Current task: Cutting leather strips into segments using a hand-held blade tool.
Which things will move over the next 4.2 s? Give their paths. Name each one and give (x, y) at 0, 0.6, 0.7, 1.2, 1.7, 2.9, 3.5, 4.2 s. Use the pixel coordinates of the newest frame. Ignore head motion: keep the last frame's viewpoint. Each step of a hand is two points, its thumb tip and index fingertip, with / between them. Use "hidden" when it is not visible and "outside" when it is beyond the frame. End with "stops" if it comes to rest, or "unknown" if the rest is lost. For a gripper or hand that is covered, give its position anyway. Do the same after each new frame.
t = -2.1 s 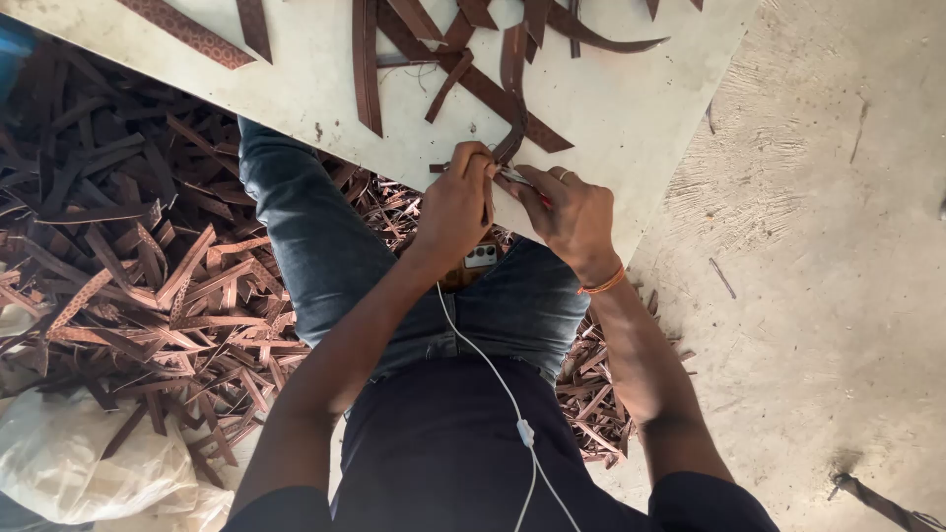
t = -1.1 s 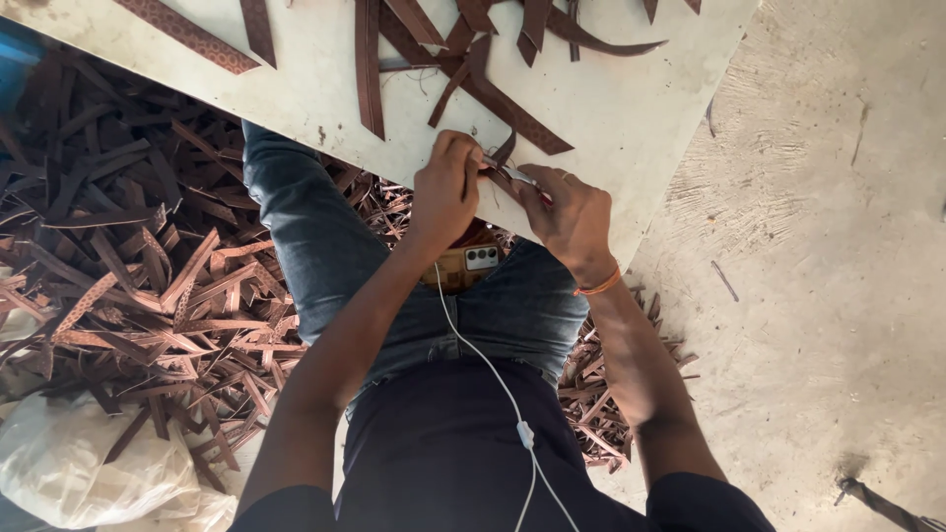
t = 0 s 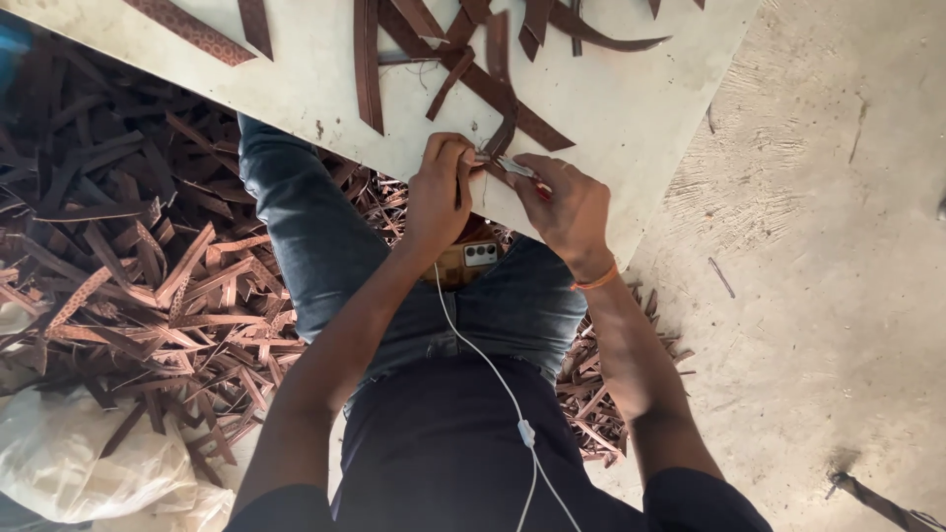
left hand: (470, 155)/(471, 155) (492, 156)/(483, 153) (503, 167)/(493, 147) (478, 151)/(470, 157) (485, 162)/(480, 158) (492, 190)/(487, 170) (466, 138)/(467, 146) (462, 130)/(455, 144)

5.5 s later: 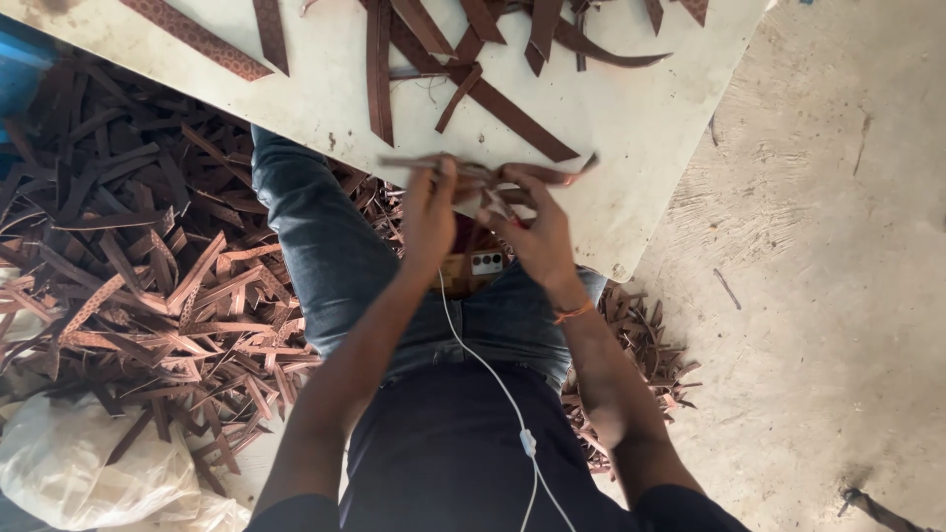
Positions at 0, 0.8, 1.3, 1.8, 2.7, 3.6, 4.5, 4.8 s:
red-handled metal snips: (504, 208) (524, 257) (372, 295) (547, 194) (595, 198) (583, 167) (548, 198) (541, 192)
brown V-shaped leather strap: (485, 177) (523, 223) (129, 179) hidden hidden hidden hidden hidden
brown V-shaped leather strap with thin loop: (469, 78) (469, 78) (469, 78) (488, 166) (494, 157) (484, 161) (499, 166) (498, 164)
left hand: (447, 164)/(460, 165) (251, 152)/(276, 146) (423, 214)/(432, 212) (457, 228)/(457, 226) (472, 173)/(496, 154) (461, 178)/(492, 164) (505, 165)/(491, 179) (500, 161)/(494, 166)
right hand: (481, 215)/(507, 171) (529, 250)/(518, 236) (347, 307)/(327, 227) (529, 196)/(542, 177) (569, 192)/(560, 183) (547, 172)/(547, 170) (521, 199)/(544, 169) (532, 191)/(538, 166)

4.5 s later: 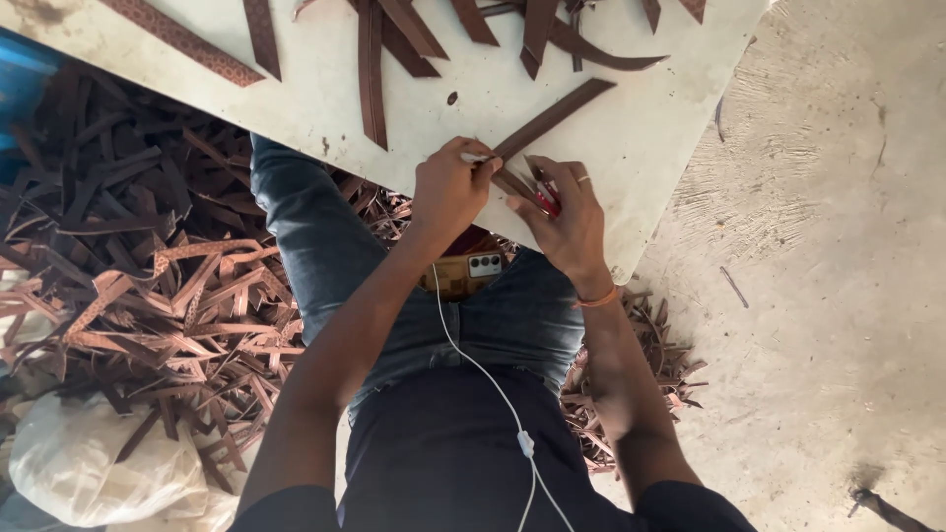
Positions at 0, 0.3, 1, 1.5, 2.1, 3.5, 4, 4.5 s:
red-handled metal snips: (541, 194) (533, 187) (516, 178) (526, 181) (521, 174) (514, 180) (510, 163) (509, 171)
left hand: (499, 160)/(485, 176) (494, 157)/(488, 162) (495, 174)/(493, 164) (491, 152)/(486, 164) (482, 160)/(485, 168) (480, 149)/(478, 152) (478, 156)/(474, 154) (470, 146)/(472, 154)
right hand: (513, 195)/(536, 164) (524, 186)/(529, 160) (512, 175)/(515, 164) (524, 179)/(524, 165) (524, 182)/(521, 162) (511, 177)/(516, 159) (509, 168)/(511, 151) (510, 177)/(513, 157)

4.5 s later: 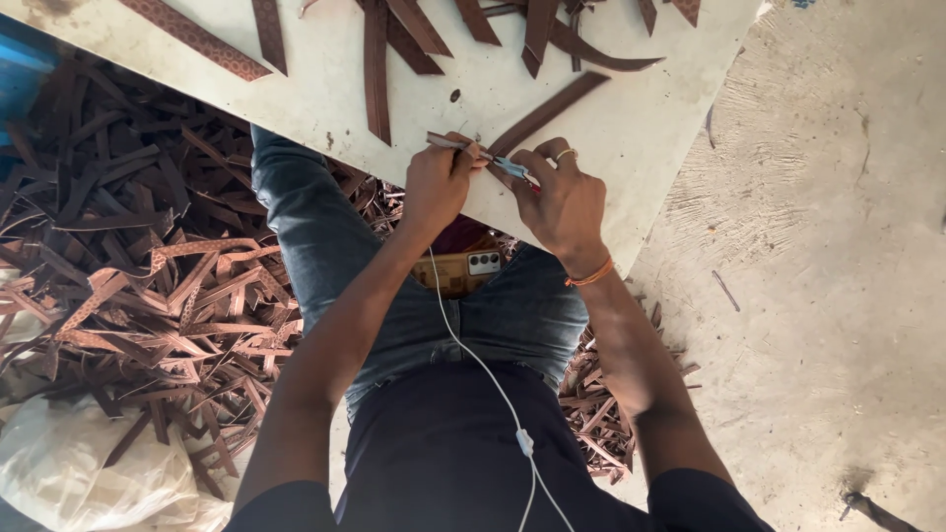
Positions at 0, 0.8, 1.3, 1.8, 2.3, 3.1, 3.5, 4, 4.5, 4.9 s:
red-handled metal snips: (516, 171) (520, 177) (510, 165) (511, 173) (501, 165) (514, 184) (490, 227) (550, 211) (548, 89) (581, 93)
brown V-shaped leather strap with thin loop: (486, 158) (484, 151) (483, 154) (477, 152) (480, 152) (480, 154) (478, 197) (523, 173) (562, 23) hidden
left hand: (477, 146)/(478, 155) (473, 149)/(472, 150) (467, 144)/(468, 152) (459, 144)/(459, 149) (454, 132)/(458, 147) (446, 142)/(462, 150) (433, 180)/(451, 186) (411, 223)/(416, 228) (428, 203)/(435, 205) (436, 243)/(439, 252)
right hand: (517, 178)/(520, 157) (511, 180)/(517, 161) (511, 168)/(511, 151) (501, 177)/(509, 158) (498, 168)/(500, 151) (488, 187)/(513, 157) (475, 229)/(477, 213) (535, 211)/(525, 182) (522, 70)/(539, 65) (567, 85)/(578, 71)

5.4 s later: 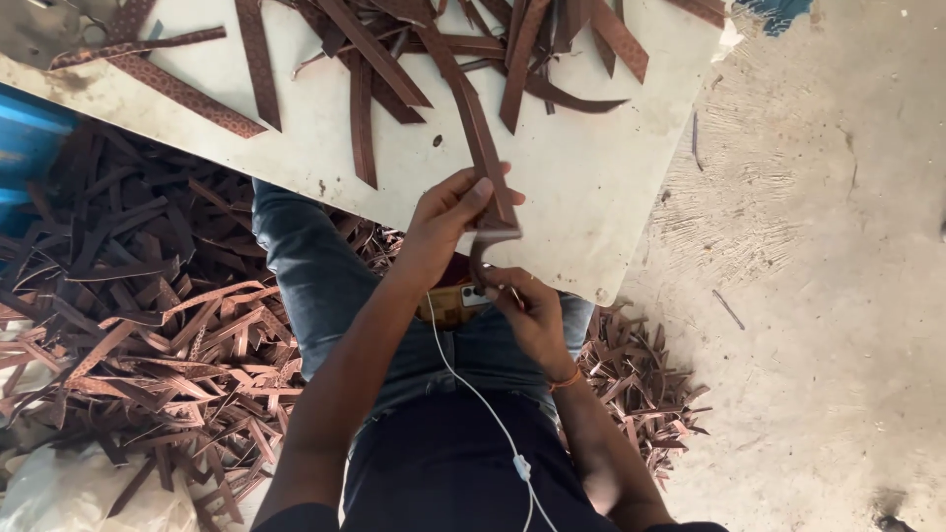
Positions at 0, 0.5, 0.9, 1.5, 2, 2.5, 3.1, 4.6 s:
red-handled metal snips: (510, 294) (521, 282) (593, 261) (599, 221) (614, 236) (533, 243) (543, 213) (501, 215)
brown stitched leather strap with thin loop: (498, 214) (500, 169) (501, 186) (480, 183) (487, 224) (473, 204) (467, 193) (474, 202)
left hand: (477, 182)/(506, 170) (482, 192)/(474, 176) (457, 258)/(463, 259) (454, 228)/(479, 194) (495, 234)/(498, 224) (477, 192)/(479, 172) (469, 203)/(472, 192) (476, 201)/(476, 203)
right hand: (492, 293)/(488, 279) (492, 283)/(484, 276) (570, 257)/(566, 245) (575, 211)/(570, 202) (583, 201)/(596, 184) (531, 240)/(522, 218) (532, 207)/(532, 180) (504, 218)/(503, 204)

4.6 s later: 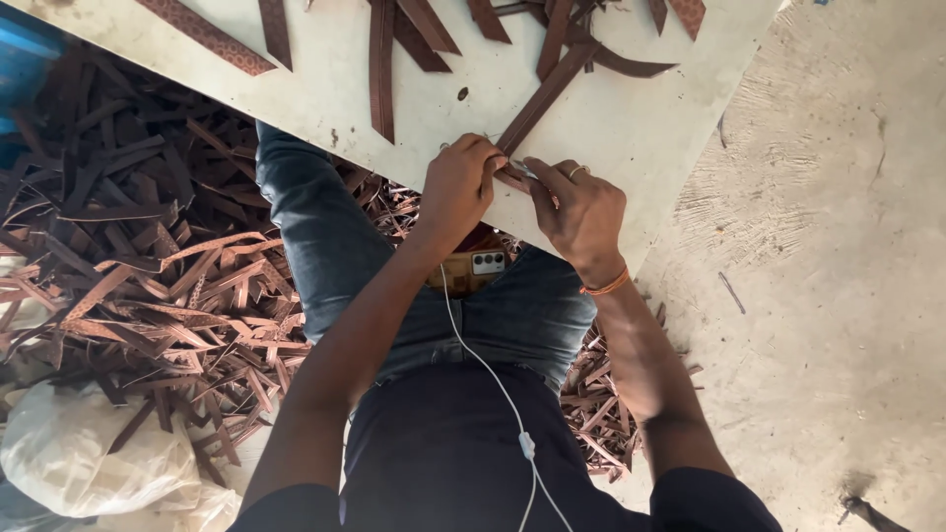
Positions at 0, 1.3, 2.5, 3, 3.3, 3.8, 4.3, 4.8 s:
left hand: (499, 157)/(499, 159) (493, 161)/(493, 158) (485, 151)/(486, 147) (486, 153)/(490, 145) (486, 157)/(487, 150) (483, 157)/(485, 145) (476, 147)/(477, 142) (475, 142)/(478, 142)

